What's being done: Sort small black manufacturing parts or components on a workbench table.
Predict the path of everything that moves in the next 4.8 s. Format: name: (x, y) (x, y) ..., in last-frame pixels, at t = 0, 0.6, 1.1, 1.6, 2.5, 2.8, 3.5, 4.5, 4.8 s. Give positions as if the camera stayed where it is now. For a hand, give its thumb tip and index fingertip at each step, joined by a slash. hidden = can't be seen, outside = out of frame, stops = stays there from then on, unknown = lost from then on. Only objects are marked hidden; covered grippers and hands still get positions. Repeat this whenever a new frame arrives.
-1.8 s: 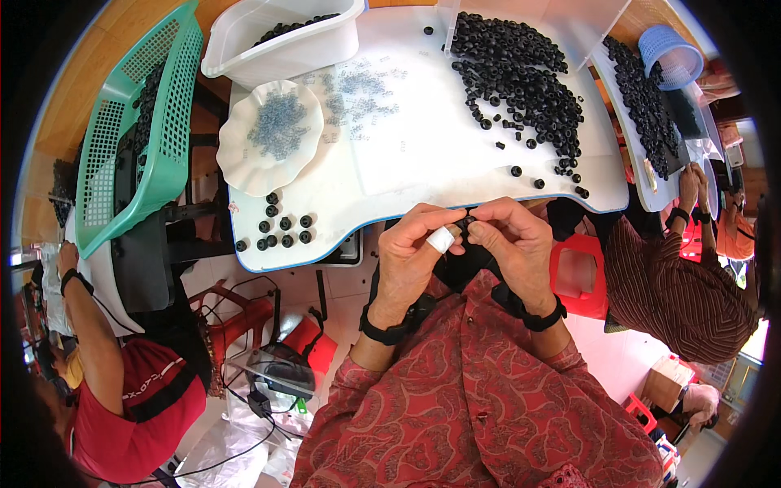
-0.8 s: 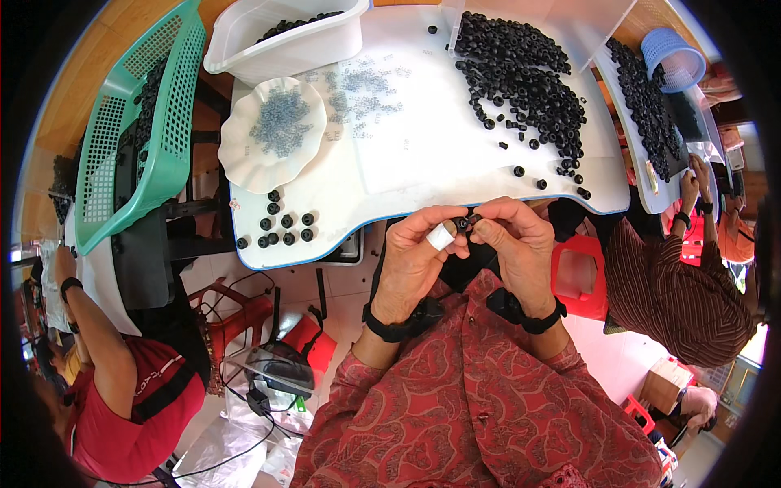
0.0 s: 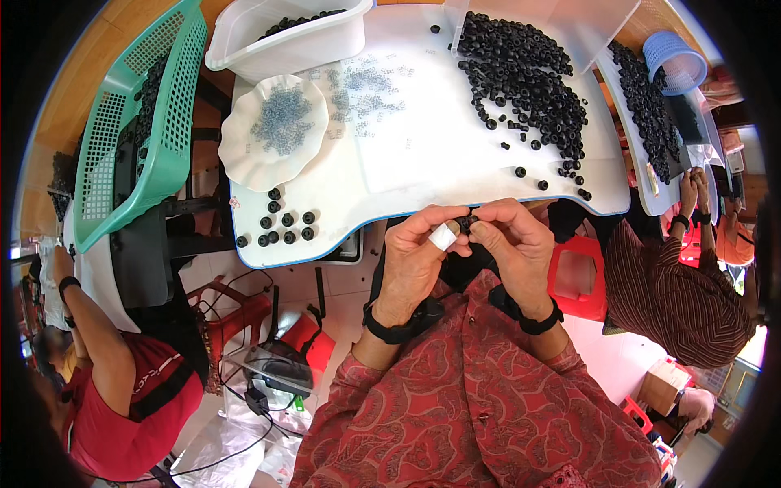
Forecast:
right hand: (479, 226)/(480, 215) (476, 228)/(478, 218) (468, 224)/(469, 216) (468, 228)/(465, 211) (477, 227)/(472, 216) (476, 226)/(473, 217) (463, 237)/(465, 208) (468, 237)/(469, 219) (472, 236)/(471, 222)

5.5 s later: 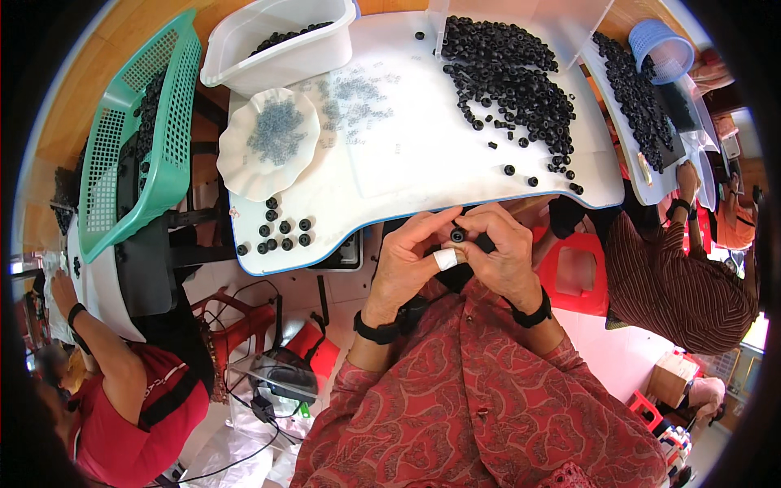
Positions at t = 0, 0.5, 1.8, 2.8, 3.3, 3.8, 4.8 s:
small round black plastic cap: (458, 235) (459, 241) (480, 237) (478, 242) (476, 240) (476, 243) (471, 244)
left hand: (459, 254)/(459, 209) (463, 261)/(464, 216) (452, 225)/(470, 213) (461, 236)/(473, 228) (459, 235)/(472, 225) (462, 234)/(475, 230) (474, 266)/(476, 219)
right hand: (461, 239)/(464, 222) (462, 247)/(468, 229) (470, 246)/(487, 224) (473, 251)/(478, 226) (475, 246)/(480, 222) (470, 248)/(478, 228) (474, 250)/(481, 234)

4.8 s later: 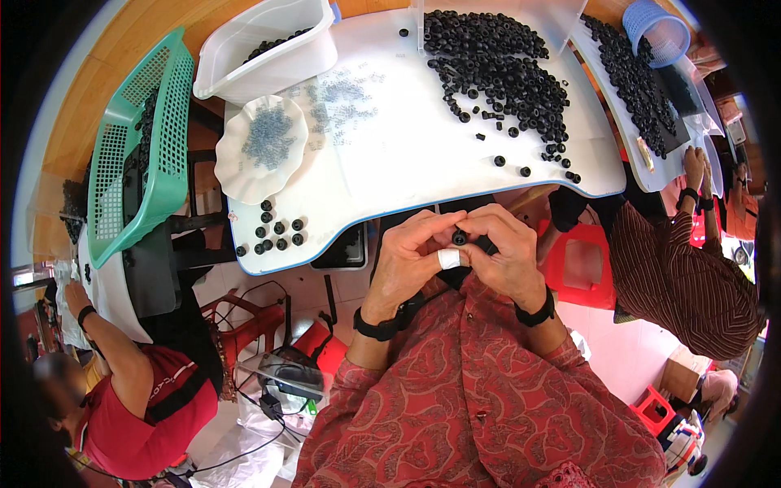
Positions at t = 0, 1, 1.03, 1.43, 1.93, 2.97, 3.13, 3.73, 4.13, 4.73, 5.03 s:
small round black plastic cap: (459, 238) (451, 223) (451, 224) (458, 226) (458, 225) (453, 228) (451, 228) (450, 229) (449, 230) (445, 226) (443, 227)
left hand: (463, 260)/(463, 213) (443, 231)/(446, 214) (442, 230)/(445, 213) (448, 234)/(455, 218) (447, 233)/(455, 217) (445, 238)/(450, 215) (444, 238)/(450, 215) (449, 241)/(450, 216) (447, 244)/(449, 219) (446, 237)/(444, 215) (446, 236)/(444, 216)
right hand: (463, 243)/(467, 227) (461, 233)/(458, 214) (462, 231)/(458, 214) (468, 231)/(463, 218) (467, 230)/(464, 218) (467, 233)/(465, 224) (467, 232)/(465, 224) (464, 227)/(462, 225) (462, 225)/(459, 227) (459, 220)/(456, 218) (457, 224)/(455, 222)

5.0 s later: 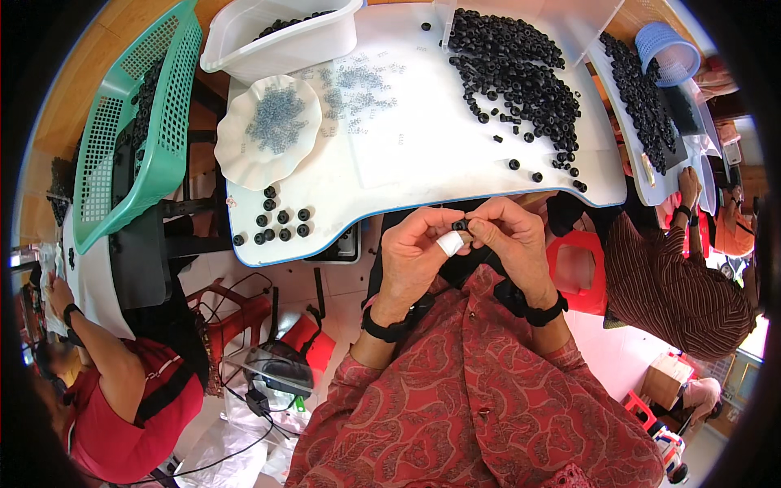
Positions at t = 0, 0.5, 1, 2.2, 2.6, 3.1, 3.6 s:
left hand: (462, 235)/(462, 215) (462, 238)/(464, 216) (462, 238)/(464, 220) (463, 232)/(469, 215) (447, 222)/(453, 204) stops
right hand: (474, 224)/(472, 221) (475, 227)/(473, 227) (475, 222)/(471, 225) (473, 216)/(476, 214) (464, 226)/(465, 206) (459, 234)/(462, 207) (463, 232)/(467, 207)

